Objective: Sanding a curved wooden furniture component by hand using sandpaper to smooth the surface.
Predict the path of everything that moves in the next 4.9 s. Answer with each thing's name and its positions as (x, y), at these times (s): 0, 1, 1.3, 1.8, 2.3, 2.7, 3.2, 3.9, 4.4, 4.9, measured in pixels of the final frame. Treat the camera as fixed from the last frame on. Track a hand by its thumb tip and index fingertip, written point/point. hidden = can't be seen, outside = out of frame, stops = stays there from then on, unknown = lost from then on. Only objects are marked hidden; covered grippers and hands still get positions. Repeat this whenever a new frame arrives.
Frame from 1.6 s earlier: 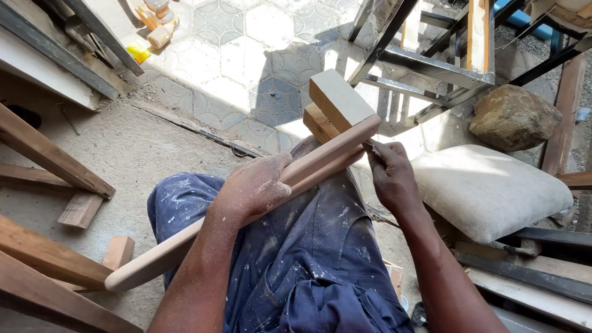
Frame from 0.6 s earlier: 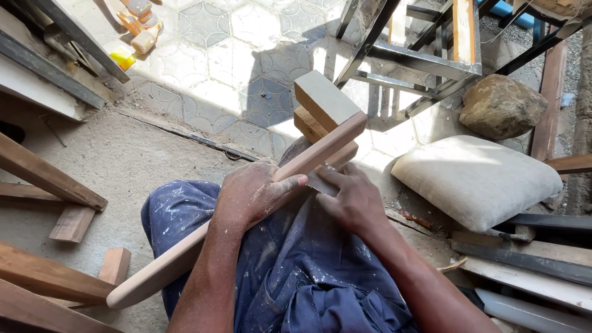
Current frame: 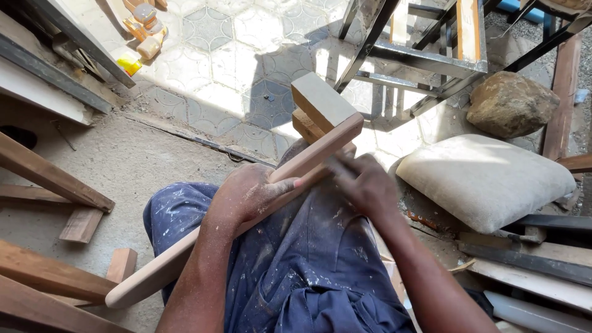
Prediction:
folded dark sandpaper: (339, 169) (318, 183) (387, 144) (367, 168) (343, 180) (344, 175) (357, 167) (367, 162) (352, 169) (310, 203)
right hand: (336, 178)/(337, 154) (319, 195)/(318, 169) (383, 149)/(377, 143) (354, 146)/(365, 153) (326, 162)/(341, 168) (335, 154)/(347, 159) (349, 143)/(364, 153) (359, 139)/(370, 144) (341, 152)/(355, 157) (301, 176)/(317, 182)

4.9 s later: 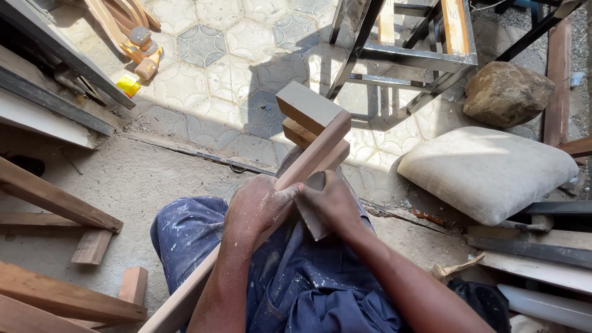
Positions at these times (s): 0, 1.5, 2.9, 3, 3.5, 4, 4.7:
folded dark sandpaper: (312, 209) (306, 196) (366, 149) (349, 168) (349, 151) (363, 164) (348, 171)
right hand: (300, 183)/(317, 188) (297, 216)/(284, 203) (374, 154)/(360, 138) (324, 185)/(313, 176) (353, 154)/(340, 145) (353, 139)/(372, 134) (338, 147)/(361, 145)

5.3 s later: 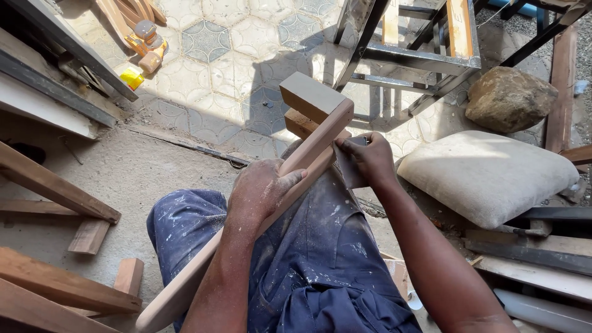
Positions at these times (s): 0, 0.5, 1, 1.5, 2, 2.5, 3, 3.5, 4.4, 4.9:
forked wooden furniture component: (290, 166) (300, 166) (298, 162) (296, 157) (294, 153) (280, 164) (298, 161) (287, 159) (285, 165) (281, 164)
folded dark sandpaper: (350, 165) (347, 165) (365, 139) (312, 184) (311, 185) (354, 165) (331, 188) (346, 160) (347, 146) (295, 184)
left hand: (304, 169)/(284, 177) (310, 167)/(297, 178) (306, 162)/(291, 172) (303, 160)/(295, 165) (299, 157)/(284, 172) (288, 172)/(270, 182) (302, 167)/(289, 175) (292, 168)/(284, 164) (282, 168)/(284, 162) (279, 169)/(278, 164)
right hand: (336, 144)/(355, 142) (332, 149)/(345, 158) (364, 137)/(363, 131) (329, 178)/(303, 174) (307, 205)/(288, 192) (342, 148)/(354, 136) (314, 170)/(329, 173) (333, 130)/(347, 140) (345, 148)/(342, 138) (302, 186)/(290, 179)

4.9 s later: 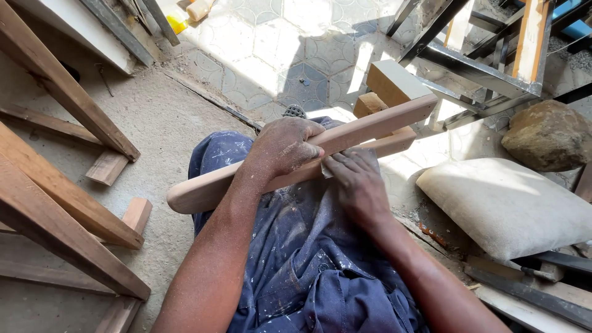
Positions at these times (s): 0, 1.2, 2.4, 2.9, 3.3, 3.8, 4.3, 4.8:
folded dark sandpaper: (328, 168) (368, 163) (361, 158) (350, 168) (358, 157) (331, 171) (315, 179) (357, 158)
left hand: (322, 149)/(320, 144) (321, 149)/(320, 148) (318, 151)/(315, 152) (316, 149)/(312, 152) (319, 141)/(314, 149) (322, 132)/(324, 141) (329, 136)/(320, 146) (327, 134)/(315, 147)
right hand: (335, 172)/(324, 162) (364, 164)/(362, 153) (368, 168)/(354, 154) (360, 165)/(347, 160) (362, 161)/(355, 156) (336, 173)/(323, 163) (324, 183)/(310, 173) (358, 167)/(352, 159)

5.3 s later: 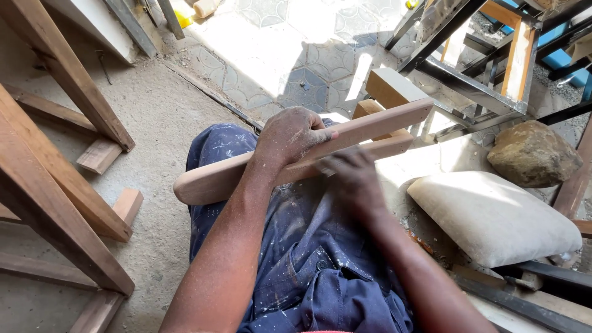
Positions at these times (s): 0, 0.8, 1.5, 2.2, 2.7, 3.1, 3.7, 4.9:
forked wooden furniture component: (333, 143) (286, 153) (298, 148) (303, 148) (302, 149) (306, 148) (320, 152) (309, 159)
folded dark sandpaper: (326, 166) (362, 152) (305, 183) hidden hidden hidden hidden (417, 147)
left hand: (336, 128)/(325, 141) (284, 137)/(277, 145) (297, 128)/(284, 141) (295, 130)/(292, 143) (295, 132)/(295, 146) (299, 134)/(299, 145) (313, 145)/(307, 146) (277, 167)/(286, 166)
right hand: (332, 172)/(320, 164) (370, 159)/(365, 146) (310, 190)/(293, 180) (328, 177)/(310, 161) (302, 195)/(288, 176) (316, 183)/(301, 171) (335, 172)/(328, 176) (433, 149)/(428, 135)

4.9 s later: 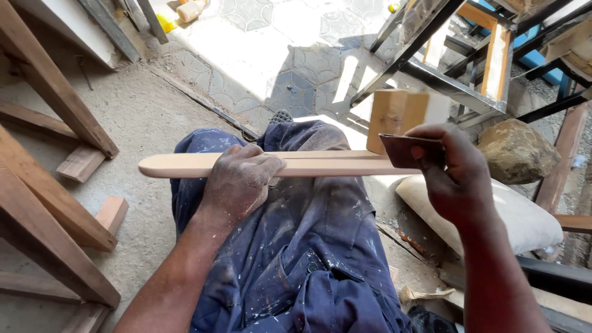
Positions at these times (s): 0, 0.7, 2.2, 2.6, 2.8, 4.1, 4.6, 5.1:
forked wooden furniture component: (298, 165) (296, 183) (276, 174) (297, 174) (308, 171) (301, 178) (299, 179) (281, 182)
folded dark sandpaper: (405, 151) (341, 167) hidden (333, 164) (333, 164) (330, 166) (315, 160) (293, 168)
left hand: (266, 173)/(275, 172) (258, 147)/(257, 153) (141, 133)/(196, 109) (201, 117)/(219, 116) (202, 119)/(223, 116) (221, 120)/(225, 119) (261, 166)/(264, 154) (255, 152)/(251, 136)
right hand: (421, 153)/(415, 139) (330, 147)/(337, 144) (293, 150)/(302, 133) (323, 141)/(332, 130) (225, 170)/(230, 141) (320, 143)/(330, 139) (308, 138)/(314, 139) (283, 152)/(289, 145)

